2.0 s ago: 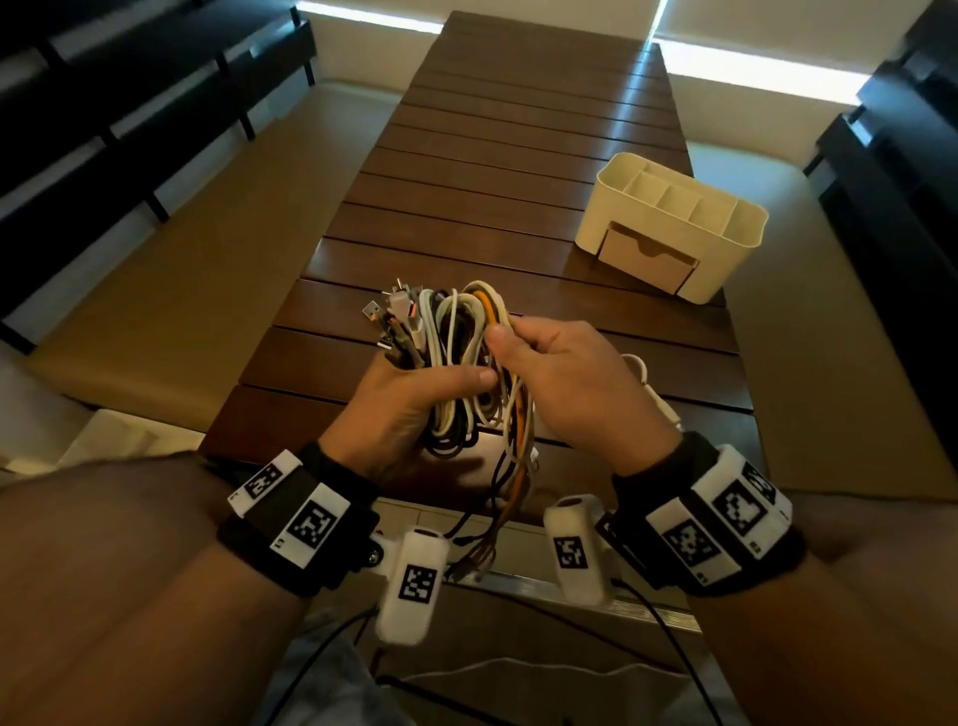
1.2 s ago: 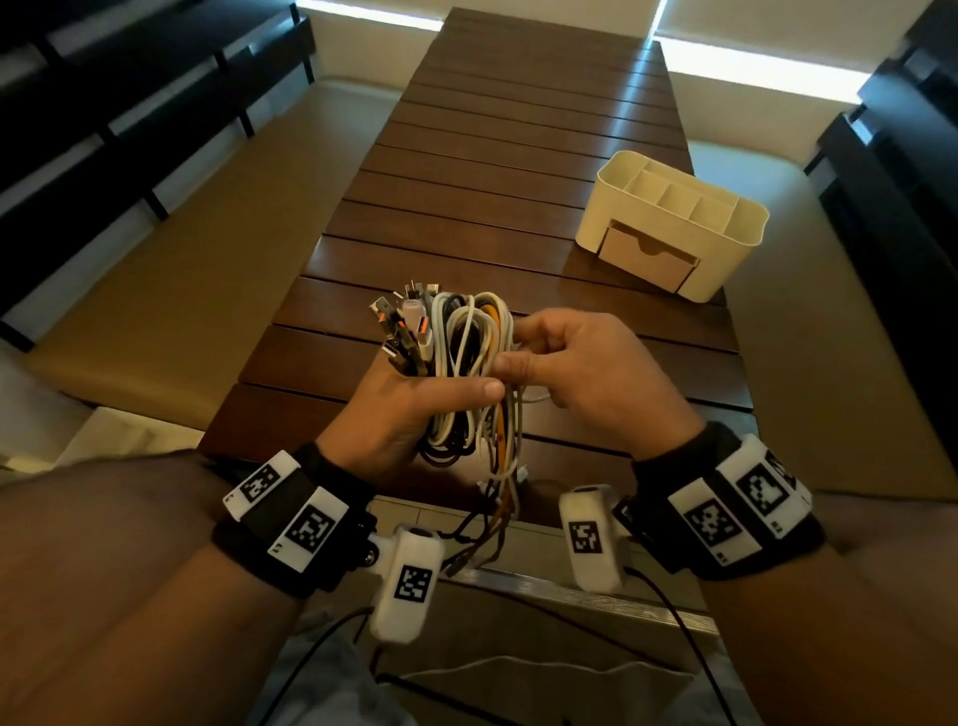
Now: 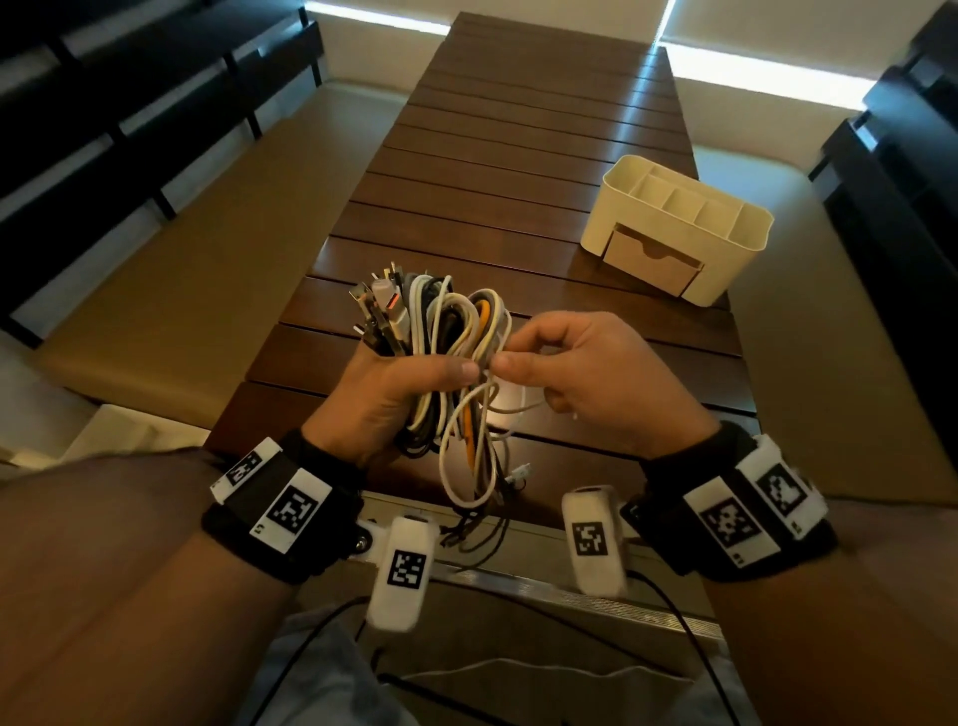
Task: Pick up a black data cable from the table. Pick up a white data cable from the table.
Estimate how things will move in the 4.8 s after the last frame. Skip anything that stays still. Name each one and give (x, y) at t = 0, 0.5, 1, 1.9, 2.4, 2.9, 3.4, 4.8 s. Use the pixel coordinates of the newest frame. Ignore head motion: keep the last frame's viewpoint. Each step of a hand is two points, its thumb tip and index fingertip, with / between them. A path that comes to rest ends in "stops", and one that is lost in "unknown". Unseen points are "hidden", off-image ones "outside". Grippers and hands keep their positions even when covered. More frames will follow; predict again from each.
bundle of data cables: (445, 352) (460, 365) (390, 314) (394, 314) (396, 308) (361, 290) (378, 303) (450, 342)
left hand: (475, 370)/(486, 324) (509, 409)/(522, 340) (433, 330)/(435, 316) (441, 335)/(432, 323) (439, 330)/(441, 318) (405, 300)/(411, 293) (419, 309)/(427, 310) (468, 356)/(487, 350)
right hand: (491, 357)/(495, 364) (491, 377)/(531, 355) (469, 374)/(456, 359) (577, 280)/(561, 295) (429, 434)/(434, 427) (470, 392)/(486, 372) (488, 334)/(478, 411) (522, 330)/(507, 364)

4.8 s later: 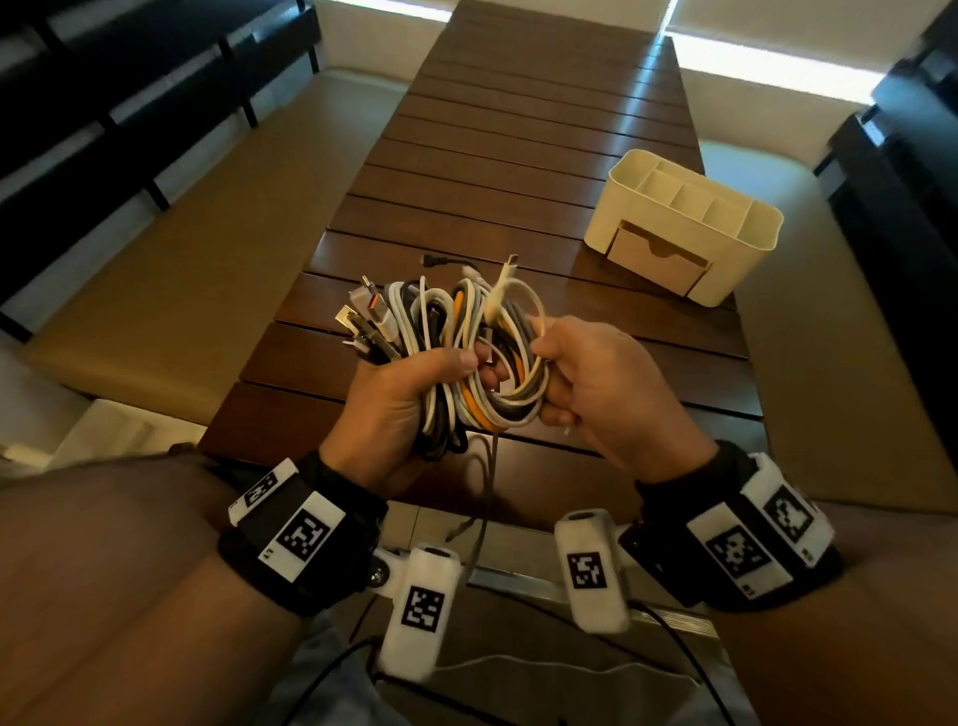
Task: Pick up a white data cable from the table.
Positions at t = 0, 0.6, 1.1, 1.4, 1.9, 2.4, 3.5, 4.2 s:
bundle of data cables: (452, 347) (452, 362) (453, 366) (458, 380) (452, 365) (452, 376) (465, 365) (475, 381)
left hand: (471, 362)/(490, 356) (483, 373)/(493, 344) (487, 384)/(498, 350) (495, 401)/(510, 345) (487, 385)/(495, 342) (484, 406)/(505, 359) (503, 392)/(512, 340) (526, 404)/(533, 365)
right hand: (527, 336)/(511, 370) (485, 354)/(480, 387) (509, 374)/(493, 401) (506, 386)/(490, 397) (492, 383)/(506, 374) (494, 377)/(499, 270) (528, 297)/(506, 318) (513, 314)/(507, 349)

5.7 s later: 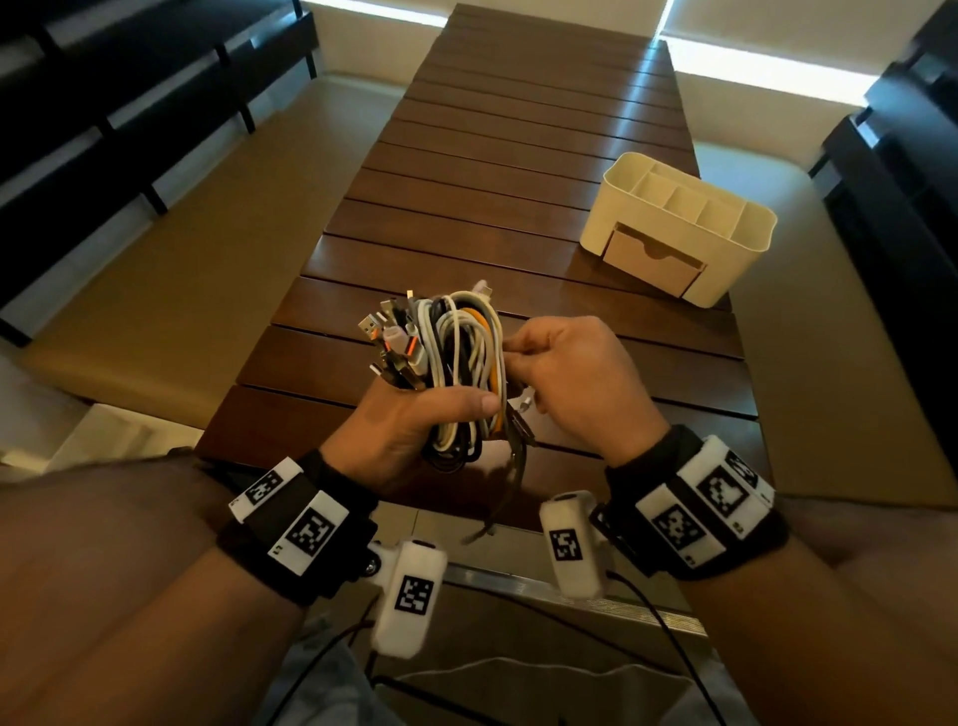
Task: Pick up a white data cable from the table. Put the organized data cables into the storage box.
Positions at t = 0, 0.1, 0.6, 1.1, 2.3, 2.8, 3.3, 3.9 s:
bundle of data cables: (454, 371) (451, 370) (434, 357) (361, 296) (438, 352) (473, 396) (423, 357) (452, 360)
left hand: (497, 392)/(500, 350) (493, 390)/(501, 350) (477, 378)/(483, 351) (412, 306)/(416, 292) (474, 369)/(493, 358) (514, 421)/(517, 381) (467, 359)/(461, 356) (489, 374)/(484, 324)
right hand: (496, 355)/(491, 362) (498, 352)/(520, 370) (495, 366)/(497, 382) (482, 351)/(427, 431) (498, 340)/(488, 383) (520, 397)/(526, 422) (501, 390)/(480, 390) (722, 249)/(714, 240)

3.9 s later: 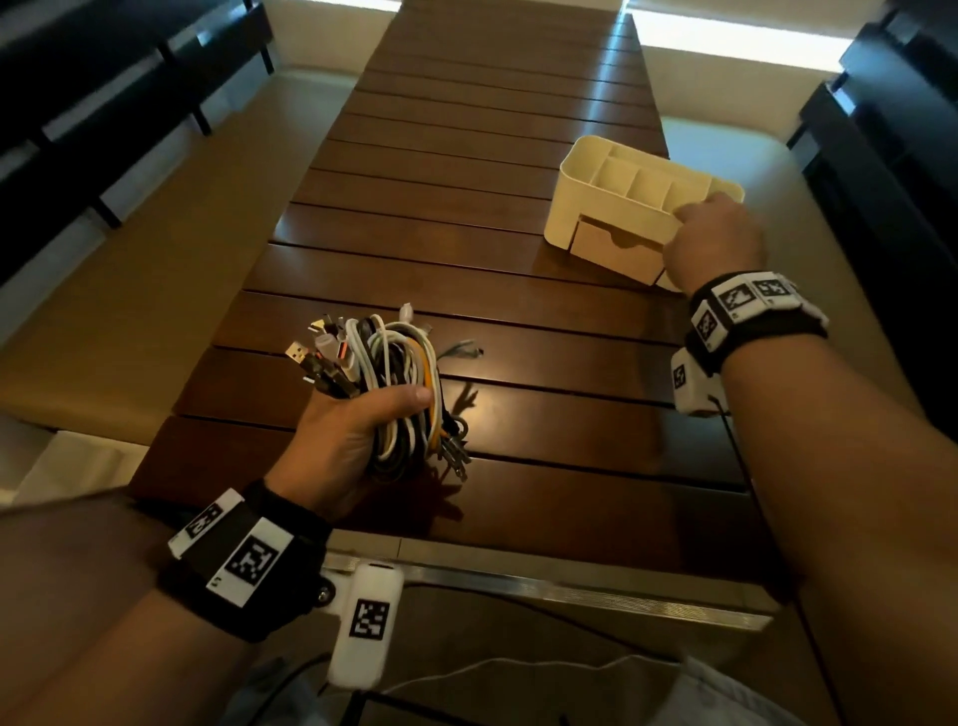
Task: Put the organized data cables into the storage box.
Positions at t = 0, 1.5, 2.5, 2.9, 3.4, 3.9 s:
bundle of data cables: (386, 382) (324, 373) (492, 320) (527, 386) (521, 387) (503, 404)
cream storage box: (641, 207) (486, 278) (495, 269) stops
small pink drawer: (615, 251) (475, 338) (483, 421) (489, 407) (480, 399) (472, 438)
left hand: (427, 395)/(421, 338) (384, 386)/(371, 341) (527, 368)/(512, 303) (525, 427)/(520, 337) (514, 425)/(503, 353) (518, 436)/(534, 314)
right hand: (687, 235)/(679, 226) (510, 352)/(510, 339) (523, 448)/(523, 443) (540, 453)/(550, 441) (505, 422)/(511, 381) (497, 421)/(501, 382)

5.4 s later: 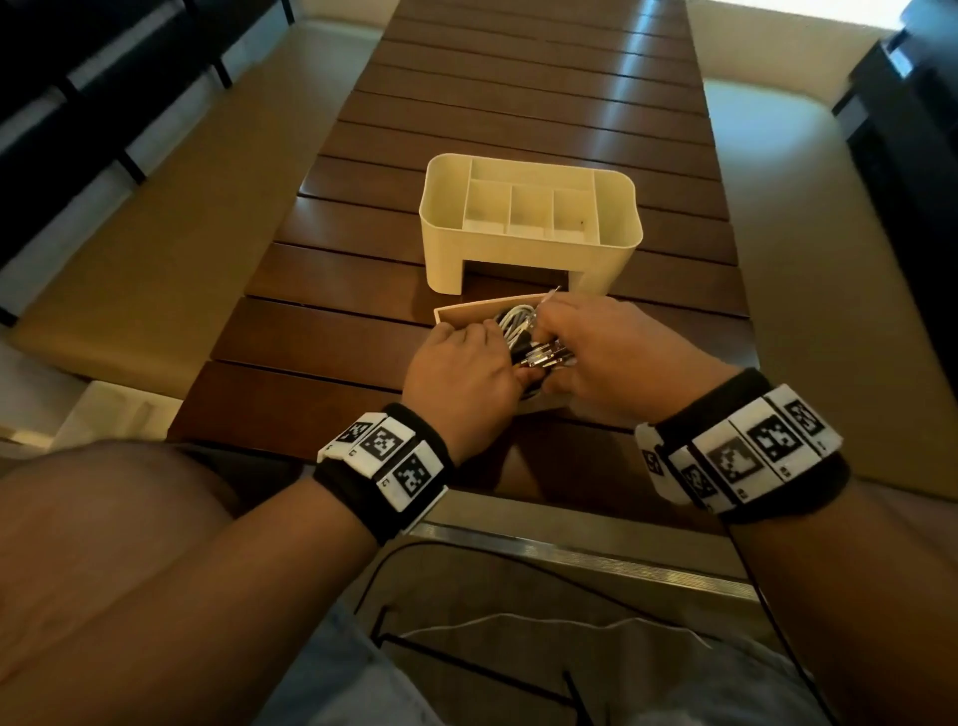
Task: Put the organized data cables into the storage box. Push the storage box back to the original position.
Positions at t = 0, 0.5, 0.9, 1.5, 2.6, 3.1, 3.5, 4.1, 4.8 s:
left hand: (534, 363)/(491, 339) (530, 367)/(515, 310) (526, 363)/(518, 307) (537, 354)/(530, 307) (517, 351)/(516, 296) (512, 351)/(518, 297) (512, 351)/(520, 295) (514, 353)/(526, 302) (511, 353)/(514, 300)
right hand: (538, 391)/(537, 350) (532, 374)/(529, 366) (560, 375)/(573, 361) (567, 371)/(574, 369) (517, 349)/(517, 309) (526, 359)/(525, 347) (525, 368)/(524, 357) (535, 300)/(542, 278) (522, 330)/(521, 312)

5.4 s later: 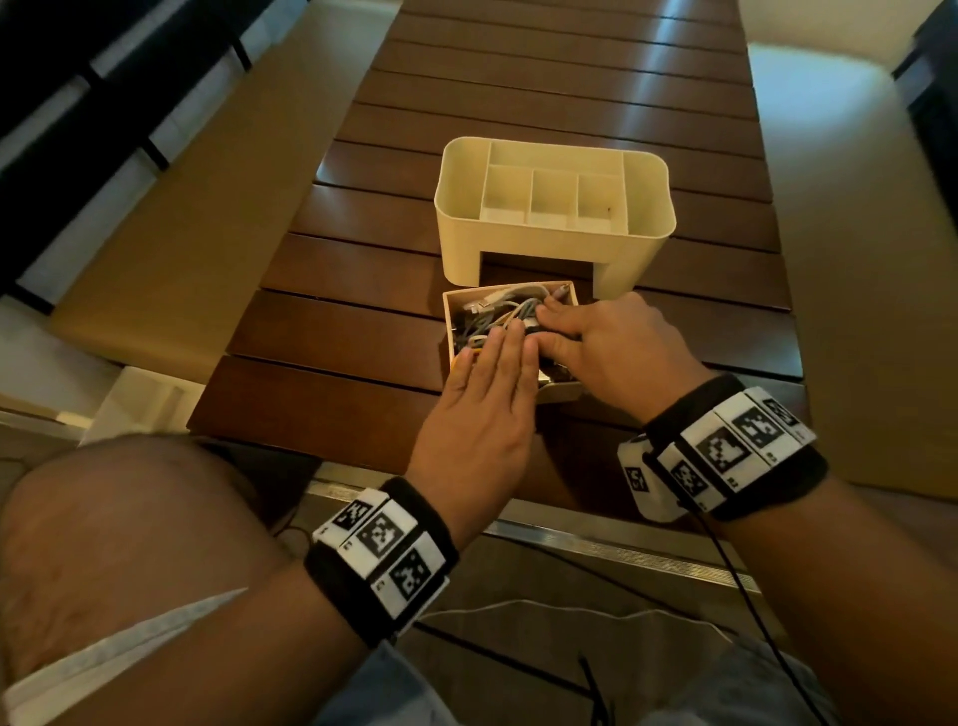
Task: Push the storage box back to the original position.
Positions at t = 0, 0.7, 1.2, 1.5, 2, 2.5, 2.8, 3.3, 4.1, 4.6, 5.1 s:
bundle of data cables: (506, 319) (480, 317) (507, 341) (517, 340) (549, 318) (556, 322) (555, 322) (559, 338) (547, 343) stops
cream storage box: (552, 211) (552, 211) (552, 211) (552, 211) (545, 206) (556, 224) (546, 225) (542, 256) stops
small pink drawer: (512, 341) (513, 342) (513, 341) (516, 340) (536, 327) (541, 328) (540, 329) (543, 349) (542, 359) stops
left hand: (519, 409)/(526, 338) (506, 394)/(521, 341) (484, 395)/(515, 331) (499, 387)/(515, 338) (526, 371)/(534, 328) (528, 366)/(540, 325) (525, 371)/(543, 332) (515, 384)/(532, 340) (517, 360)/(528, 347) (529, 347)/(549, 249) (530, 346)/(543, 261)
right hand: (526, 327)/(531, 311) (515, 305)/(510, 308) (517, 314)/(499, 314) (511, 314)/(501, 315) (610, 234)/(608, 209) (617, 252)/(593, 242) (603, 257)/(582, 245) (608, 284)/(581, 280) (552, 343)/(582, 317) (549, 362)/(574, 305) (547, 385)/(580, 280)

